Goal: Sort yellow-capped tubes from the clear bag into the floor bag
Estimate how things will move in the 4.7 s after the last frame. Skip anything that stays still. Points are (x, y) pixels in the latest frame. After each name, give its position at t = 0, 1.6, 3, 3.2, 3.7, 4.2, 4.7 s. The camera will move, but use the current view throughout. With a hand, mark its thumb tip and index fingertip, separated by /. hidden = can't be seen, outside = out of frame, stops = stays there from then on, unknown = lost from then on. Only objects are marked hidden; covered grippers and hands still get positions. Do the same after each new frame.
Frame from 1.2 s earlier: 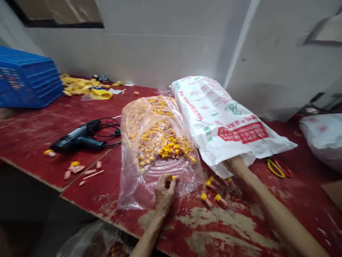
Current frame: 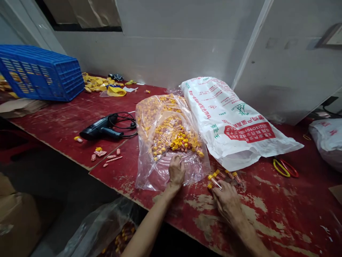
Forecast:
yellow-capped tube: hidden hidden hidden hidden (183, 168) (213, 188) (212, 192)
left hand: (181, 160)/(185, 156) (196, 186)/(194, 182) (189, 170)/(192, 170) (182, 151)/(181, 150) (183, 167)/(182, 166) (208, 189)/(206, 184) (208, 194)/(205, 190)

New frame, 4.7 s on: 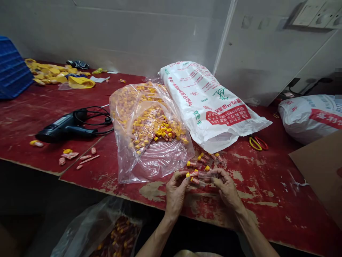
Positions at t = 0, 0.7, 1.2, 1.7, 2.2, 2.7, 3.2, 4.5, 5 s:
yellow-capped tube: (194, 174) (192, 177) (218, 168) (235, 162) (226, 162) hidden hidden (253, 155) (253, 155)
yellow-capped tube: hidden hidden hidden hidden hidden hidden (166, 159) (216, 177) (221, 180)
left hand: (190, 177)/(188, 174) (188, 179)/(186, 172) (189, 186)/(197, 175) (183, 181)/(192, 174) (163, 146)/(165, 145) (163, 138)/(165, 139) (166, 161)/(163, 159) (166, 141)/(170, 138) (168, 151)/(167, 150)
right hand: (213, 178)/(212, 173) (200, 185)/(198, 173) (196, 178)/(193, 172) (234, 164)/(234, 161) (228, 165)/(227, 160) (216, 143)/(214, 141) (217, 140)/(218, 137) (221, 182)/(219, 173) (216, 136)/(216, 135)

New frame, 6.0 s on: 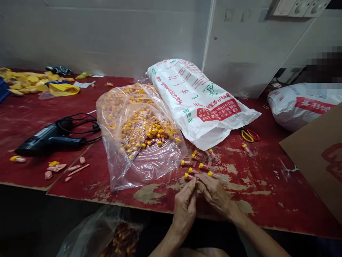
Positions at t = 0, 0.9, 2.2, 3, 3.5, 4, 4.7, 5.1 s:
yellow-capped tube: (189, 177) (189, 177) (189, 177) (199, 182) (205, 185) (179, 196) (182, 193) (174, 193)
yellow-capped tube: (194, 171) (194, 171) (194, 171) (194, 171) (194, 171) (191, 175) (184, 185) (180, 191)
yellow-capped tube: (214, 175) (214, 175) (217, 189) (177, 195) (178, 192) (173, 200) (175, 194) (166, 198)
yellow-capped tube: (199, 169) (236, 169) stops
left hand: (196, 191)/(199, 178) (175, 182)/(178, 177) (179, 185)/(180, 180) (180, 188)/(180, 184) (186, 187)/(188, 184) (182, 192)/(183, 188) (185, 191)/(186, 186) (174, 191)/(172, 182)
right hand: (199, 184)/(192, 176) (235, 174)/(233, 169) (219, 187)/(218, 192) (220, 187)/(224, 193) (207, 186)/(204, 189) (196, 177)/(196, 176) (209, 183)/(210, 188) (186, 181)/(184, 177)

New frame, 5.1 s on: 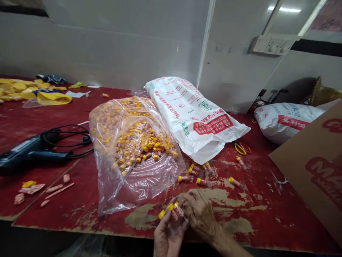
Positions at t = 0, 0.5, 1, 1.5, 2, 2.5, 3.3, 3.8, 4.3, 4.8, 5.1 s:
yellow-capped tube: (173, 213) (170, 211) (173, 208) (177, 205) hidden hidden hidden hidden hidden hidden hidden
yellow-capped tube: (179, 210) (177, 209) (180, 206) (183, 203) hidden hidden hidden hidden hidden hidden hidden
yellow-capped tube: (184, 178) (189, 191) (185, 201) (178, 214) hidden hidden hidden hidden hidden hidden hidden
yellow-capped tube: (203, 182) (203, 182) (203, 182) (203, 182) (202, 189) hidden hidden hidden hidden hidden hidden
yellow-capped tube: (193, 172) (193, 172) (193, 172) (193, 172) (193, 172) (193, 172) (193, 172) (193, 172) (193, 172) (195, 180) (192, 190)
yellow-capped tube: (165, 219) (163, 215) (167, 213) (171, 211) hidden hidden hidden hidden hidden hidden hidden
right hand: (185, 199)/(182, 193) (193, 194)/(194, 194) (204, 204)/(204, 208) (183, 219)/(179, 206) (206, 192)/(205, 192) (209, 191)/(210, 196) outside outside (192, 183)/(189, 180) (198, 181)/(196, 181) (205, 192)/(204, 196)

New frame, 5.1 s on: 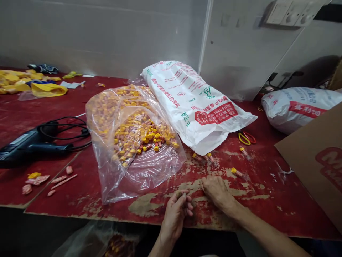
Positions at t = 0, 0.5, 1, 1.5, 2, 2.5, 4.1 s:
yellow-capped tube: (193, 181) (187, 202) (182, 210) (188, 211) (187, 217) (188, 212) (188, 210)
yellow-capped tube: (198, 157) (198, 157) (202, 178) (203, 183) (190, 211) (193, 207) (193, 207)
yellow-capped tube: (212, 158) (212, 158) (212, 158) (212, 158) (209, 157) hidden (193, 192)
left hand: (188, 194)/(187, 192) (186, 191)/(183, 188) (183, 193)/(182, 190) (192, 193)/(189, 187) (187, 196)/(187, 191) (191, 195)/(190, 189) (192, 192)/(188, 182)
right hand: (206, 182)/(205, 186) (195, 183)/(191, 181) (204, 176)/(206, 180) (204, 181)/(204, 188) (214, 161)/(213, 159) (210, 178)/(211, 182) (205, 174)/(206, 178)

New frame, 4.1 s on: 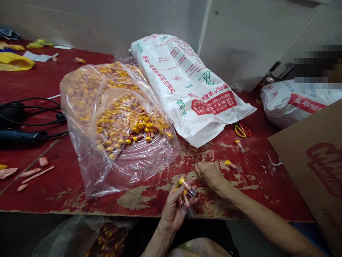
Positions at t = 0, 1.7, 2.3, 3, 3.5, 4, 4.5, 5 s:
yellow-capped tube: (240, 146) (240, 146) (240, 146) (217, 169) (203, 180) (184, 194) (183, 192) (188, 192)
yellow-capped tube: (232, 166) hidden (201, 188) (198, 197) (192, 198) (179, 199) (178, 197) (183, 196)
left hand: (186, 187)/(182, 175) (142, 218)/(138, 208) (202, 186)/(200, 185) (198, 185)/(200, 184) (198, 186)/(199, 185) (183, 187)/(185, 183) (184, 187)/(186, 181) (191, 186)/(189, 181)
right hand: (200, 168)/(201, 171) (216, 181)/(218, 188) (205, 185)/(202, 188) (219, 164)/(222, 169) (211, 174)/(211, 178) (197, 148)/(193, 142) (202, 149)/(203, 147) (206, 167)/(206, 170)

